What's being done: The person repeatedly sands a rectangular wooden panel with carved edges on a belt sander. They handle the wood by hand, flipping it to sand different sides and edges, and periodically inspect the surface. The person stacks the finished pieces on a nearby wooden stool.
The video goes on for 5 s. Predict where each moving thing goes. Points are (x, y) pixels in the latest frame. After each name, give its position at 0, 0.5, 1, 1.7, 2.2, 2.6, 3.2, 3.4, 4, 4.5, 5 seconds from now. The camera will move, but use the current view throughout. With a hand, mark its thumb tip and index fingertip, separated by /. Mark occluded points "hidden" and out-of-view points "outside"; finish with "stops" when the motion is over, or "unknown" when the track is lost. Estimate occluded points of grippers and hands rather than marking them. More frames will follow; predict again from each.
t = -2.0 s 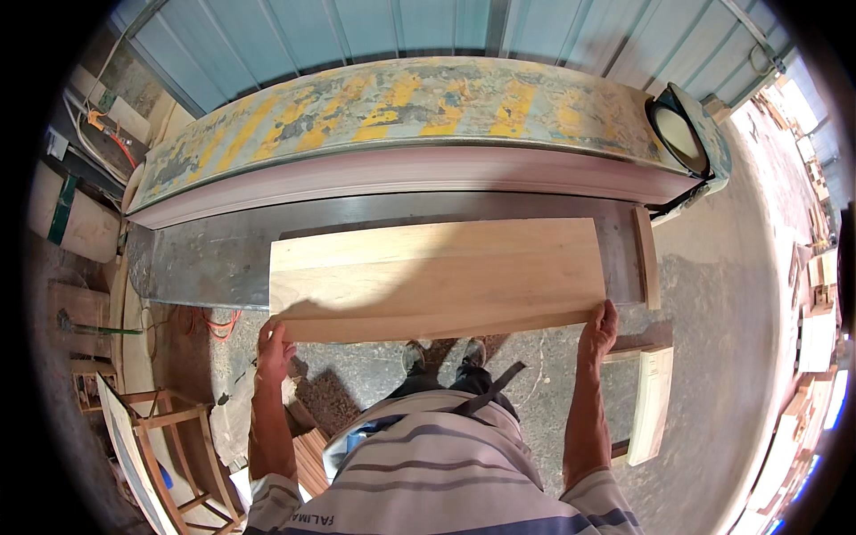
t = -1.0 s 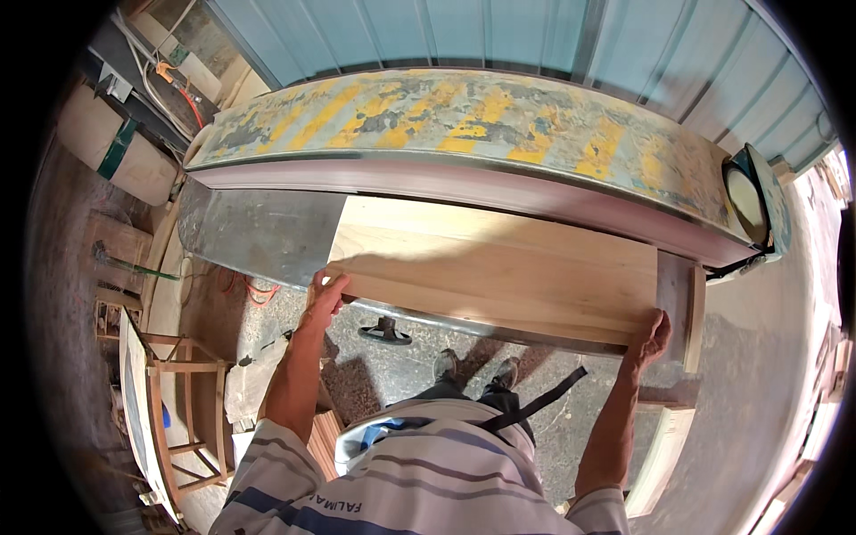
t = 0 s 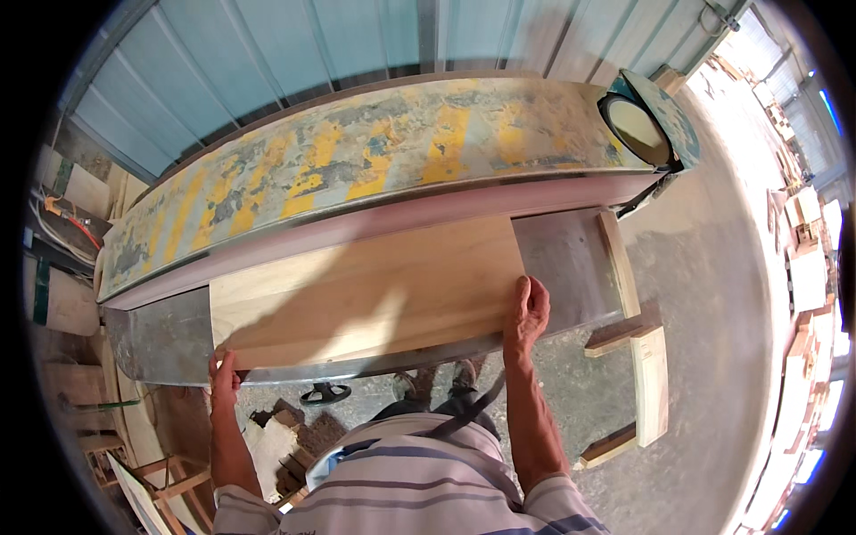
carved rectangular wooden panel: (368, 294) (400, 293) (399, 293) (402, 289) (407, 295) (407, 290) (396, 293) (399, 297) (392, 299) (370, 348) (380, 350)
left hand: (232, 351)/(222, 349) (278, 353)/(259, 355) (259, 351)/(246, 352) (276, 352)/(258, 349) (271, 355)/(257, 353) (263, 351)/(253, 350) (277, 356)/(261, 357) (268, 355)/(255, 352) (271, 357)/(253, 355) (240, 399)/(238, 401) (214, 372)/(228, 371)
right hand: (529, 283)/(532, 281) (595, 265)/(589, 269) (580, 267)/(572, 272) (598, 263)/(587, 268) (590, 276)/(582, 273) (591, 268)/(578, 272) (601, 265)/(595, 265) (589, 276)/(585, 273) (599, 266)/(587, 272) (555, 314)/(551, 311) (592, 309)/(583, 301)

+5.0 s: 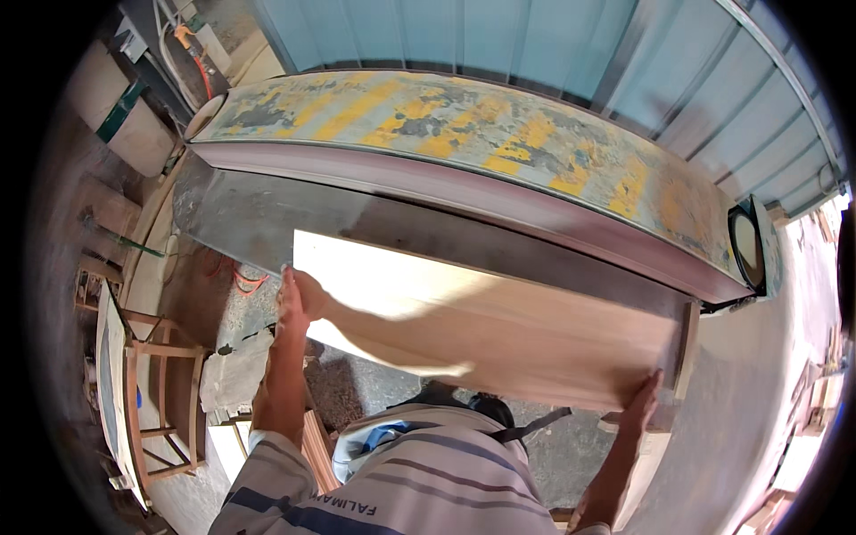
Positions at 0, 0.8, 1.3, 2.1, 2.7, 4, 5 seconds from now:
carved rectangular wooden panel: (481, 325) (479, 302) (534, 323) (502, 312) (490, 312) (508, 310) (513, 325)
left hand: (289, 265)/(299, 272) (290, 238)/(309, 229) (271, 233)/(283, 225) (265, 228)/(273, 219) (269, 234)/(292, 221) (301, 242)/(307, 239) (342, 315)/(330, 311)
right hand: (657, 375)/(649, 367) (667, 360)/(670, 350) (692, 379)/(684, 367) (688, 396)/(711, 389) (464, 350)/(475, 312) (644, 377)/(646, 365) (653, 384)/(655, 382)

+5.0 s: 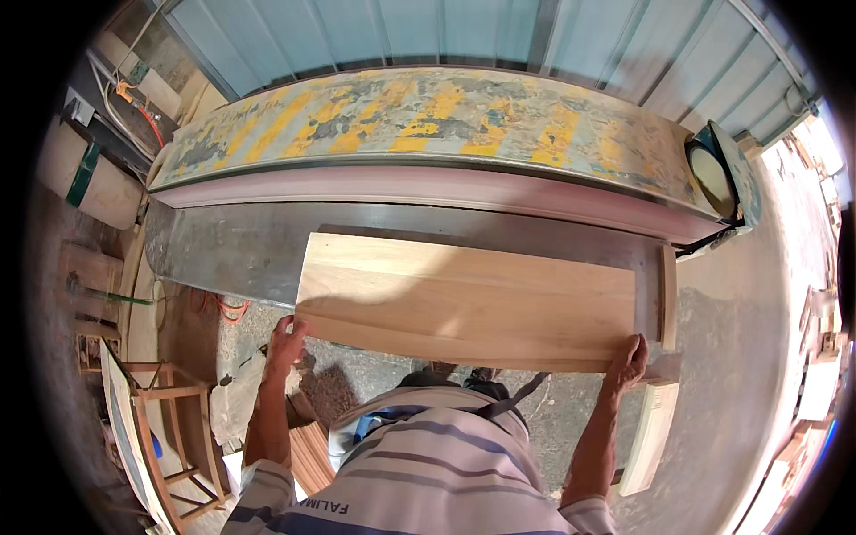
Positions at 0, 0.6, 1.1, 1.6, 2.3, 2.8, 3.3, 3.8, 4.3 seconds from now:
carved rectangular wooden panel: (468, 302) (472, 263) (459, 261) (472, 264) (472, 262) (438, 260) (416, 305) (413, 272) (426, 272)
left hand: (306, 324)/(297, 322) (318, 284)/(303, 281) (294, 279)/(279, 277) (319, 288)/(300, 285) (319, 285)/(301, 284) (270, 275)/(266, 277) (243, 302)/(257, 301) (233, 250)/(243, 239) (250, 253)/(261, 245)
right hand: (636, 337)/(639, 335) (642, 291)/(641, 290) (624, 288)/(616, 286) (650, 288)/(637, 291) (653, 291)/(641, 292) (596, 289)/(595, 287) (573, 294)/(579, 291) (660, 304)/(653, 286) (690, 298)/(676, 278)

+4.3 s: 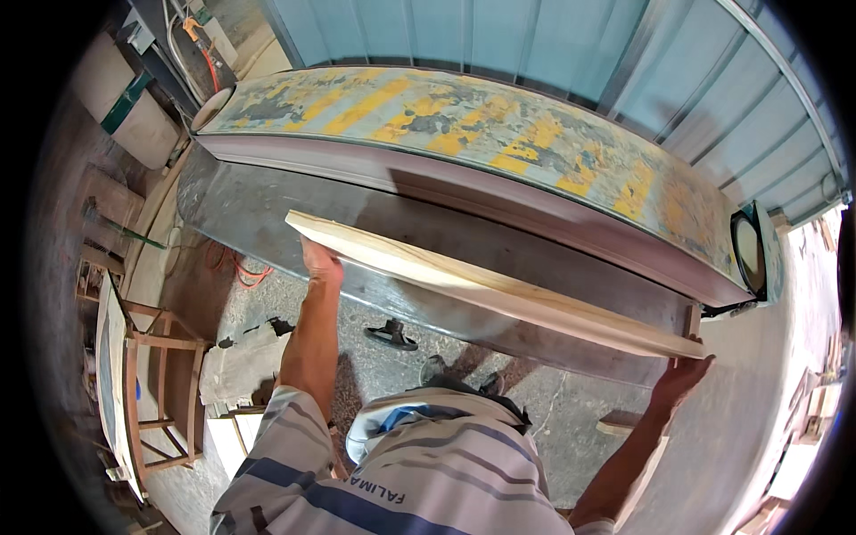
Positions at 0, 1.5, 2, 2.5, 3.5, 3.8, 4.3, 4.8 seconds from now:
carved rectangular wooden panel: (492, 288) (516, 357) (586, 416) (594, 471) (586, 465) (585, 461) (603, 434) (606, 428)
left hand: (302, 225)/(314, 219) (397, 335)/(410, 322) (526, 372)/(538, 361) (596, 433)/(595, 430) (585, 469)/(577, 456) (584, 456)/(576, 442) (605, 411)/(594, 401) (605, 415)/(591, 403)
right hand: (709, 357)/(700, 338) (631, 446)/(627, 434) (610, 522)/(604, 508) outside outside outside outside/(582, 534) outside/(586, 527)

